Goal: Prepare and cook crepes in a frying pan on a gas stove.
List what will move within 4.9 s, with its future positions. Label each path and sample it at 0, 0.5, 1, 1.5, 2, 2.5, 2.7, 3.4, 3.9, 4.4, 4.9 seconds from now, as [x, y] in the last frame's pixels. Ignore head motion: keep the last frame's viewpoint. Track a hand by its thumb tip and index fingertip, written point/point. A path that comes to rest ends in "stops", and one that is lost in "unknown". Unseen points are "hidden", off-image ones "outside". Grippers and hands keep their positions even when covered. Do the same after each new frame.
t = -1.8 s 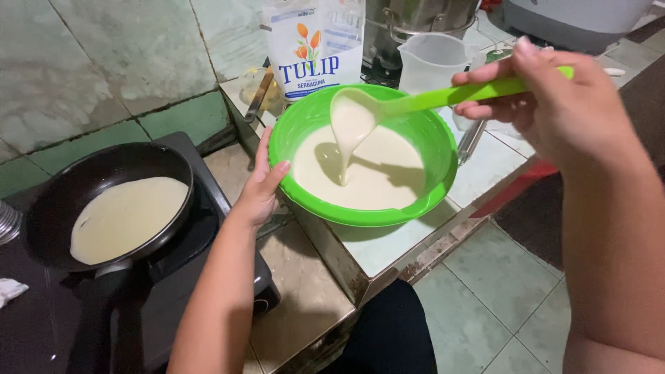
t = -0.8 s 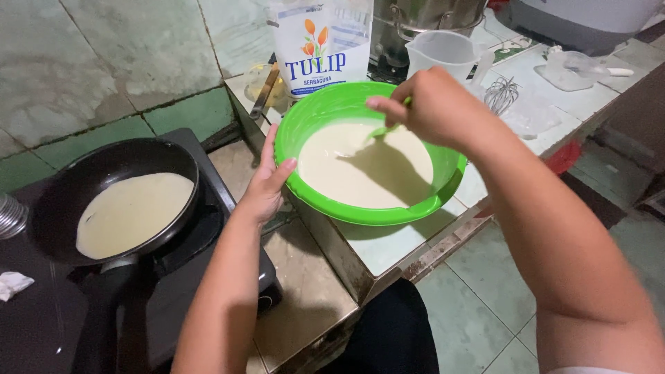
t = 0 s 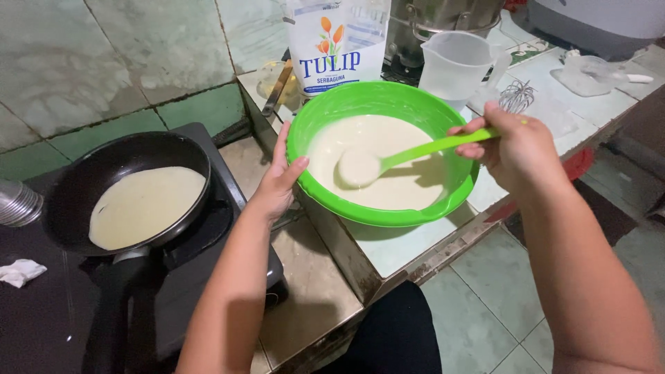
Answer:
green plastic ladle: [421, 151] [465, 82] [421, 133] [413, 144] [419, 139] [442, 121] [419, 123] [460, 128] [420, 155] [464, 84] [437, 119]
left hand: [305, 159]/[289, 122] [306, 159]/[289, 123] [302, 153]/[289, 122] [295, 153]/[297, 134] [284, 131]/[279, 112] [299, 136]/[304, 111] [306, 148]/[313, 118] [314, 151]/[322, 123] [314, 149]/[322, 120] [310, 144]/[317, 113] [313, 146]/[319, 115]
right hand: [492, 102]/[471, 128] [560, 32]/[518, 66] [444, 111]/[434, 126] [445, 112]/[432, 135] [478, 97]/[454, 118] [497, 106]/[476, 114] [453, 125]/[444, 134] [483, 81]/[473, 105] [471, 113]/[457, 129] [567, 44]/[530, 63] [481, 93]/[461, 101]

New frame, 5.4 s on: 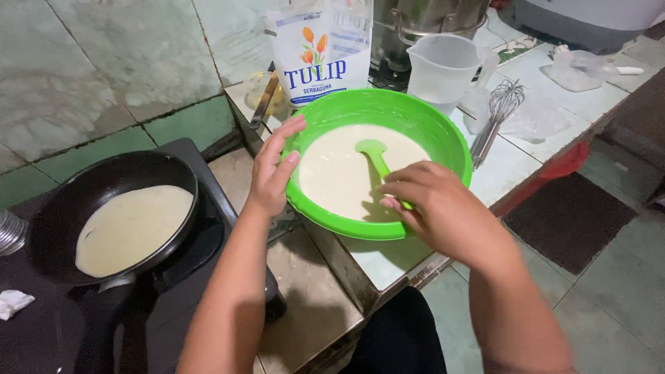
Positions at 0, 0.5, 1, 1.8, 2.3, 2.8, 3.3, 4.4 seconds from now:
green plastic ladle: [383, 170] [394, 180] [402, 185] stops
left hand: [296, 155]/[303, 125] [296, 156]/[303, 126] [260, 211]/[245, 169] outside outside outside outside outside
right hand: [383, 207]/[382, 195] [407, 225]/[401, 206] [387, 286]/[382, 288] [320, 289]/[327, 284] [314, 284]/[327, 285] [315, 282]/[329, 288] [495, 264]/[488, 278] [493, 31]/[492, 26]

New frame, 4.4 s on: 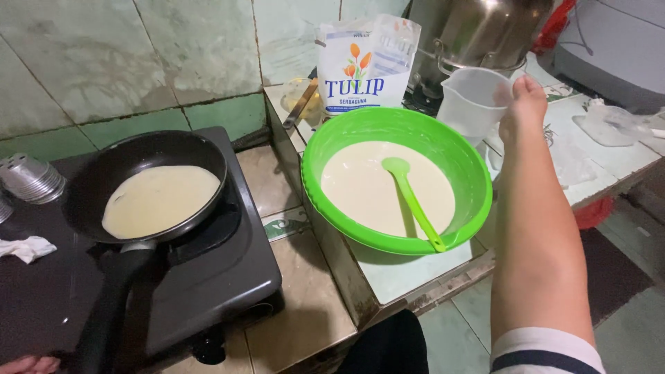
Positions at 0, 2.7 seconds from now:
right hand: [521, 77]/[521, 72] [515, 57]/[529, 34]

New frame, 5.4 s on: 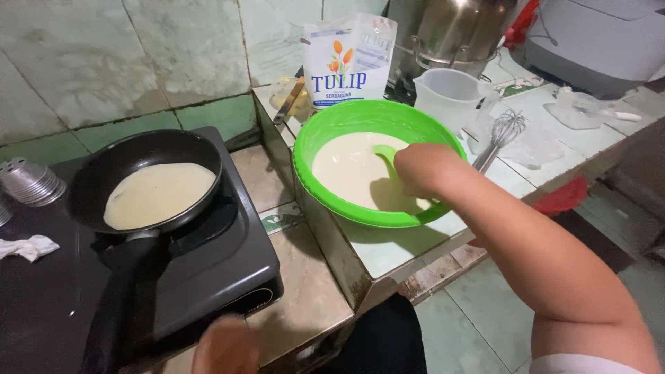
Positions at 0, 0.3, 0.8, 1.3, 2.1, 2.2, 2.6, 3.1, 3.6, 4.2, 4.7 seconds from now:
green plastic ladle: [397, 166] [405, 135] [432, 163] [373, 164] [412, 168] [397, 176] [370, 156] [412, 149] [386, 145] [415, 176] [396, 141]
right hand: [415, 188]/[418, 181] [434, 141]/[436, 146] [456, 157]/[457, 151] [390, 162]/[395, 163] [428, 160]/[431, 156] [414, 167]/[419, 163] [386, 158]/[387, 158] [426, 147]/[427, 148] [403, 150]/[406, 151] [422, 171]/[421, 169] [415, 147]/[414, 151]

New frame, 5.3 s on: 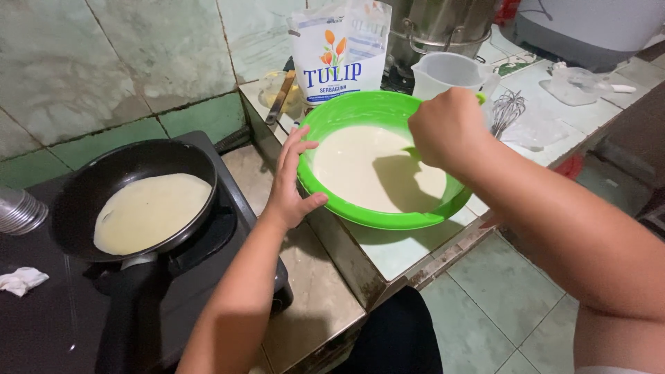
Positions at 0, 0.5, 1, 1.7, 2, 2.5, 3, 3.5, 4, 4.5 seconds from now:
green plastic ladle: [420, 151] [415, 186] [412, 149] [434, 112] [420, 133] [376, 148] [427, 178] [392, 147] [392, 136] [434, 171]
right hand: [435, 140]/[439, 140] [426, 186]/[435, 181] [434, 156]/[438, 148] [458, 119]/[458, 109] [440, 139]/[432, 137] [400, 150]/[397, 153] [443, 176]/[428, 172] [409, 146]/[405, 149] [417, 138]/[419, 144] [452, 155]/[452, 150]

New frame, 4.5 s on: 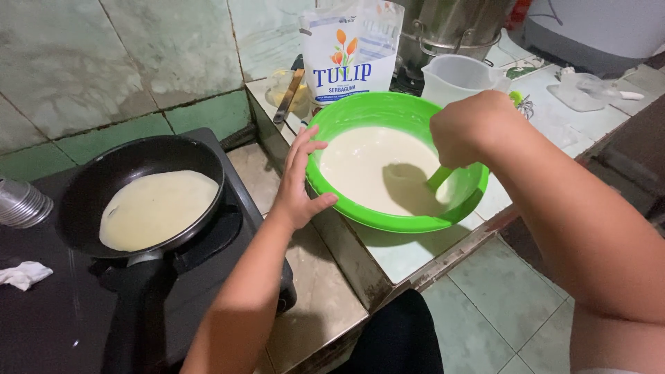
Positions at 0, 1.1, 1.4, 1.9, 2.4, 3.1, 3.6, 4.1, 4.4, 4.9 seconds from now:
green plastic ladle: [445, 171] [417, 137] [397, 138] [408, 172] [420, 149] [425, 143] [432, 183] [435, 223] [438, 221] [435, 230]
left hand: [340, 196]/[324, 143] [340, 196]/[324, 143] [340, 195]/[325, 142] [340, 196]/[324, 143] [341, 195]/[324, 142] [341, 194]/[324, 141] [338, 193]/[322, 140] [313, 239]/[289, 193] [239, 312]/[253, 291] outside/[157, 342]
right hand: [463, 156]/[463, 151] [437, 142]/[438, 145] [420, 146]/[421, 147] [417, 171]/[408, 167] [443, 148]/[439, 149] [440, 130]/[445, 133] [452, 186]/[444, 175] [464, 223]/[462, 203] [477, 216]/[478, 211] [493, 287]/[488, 290]

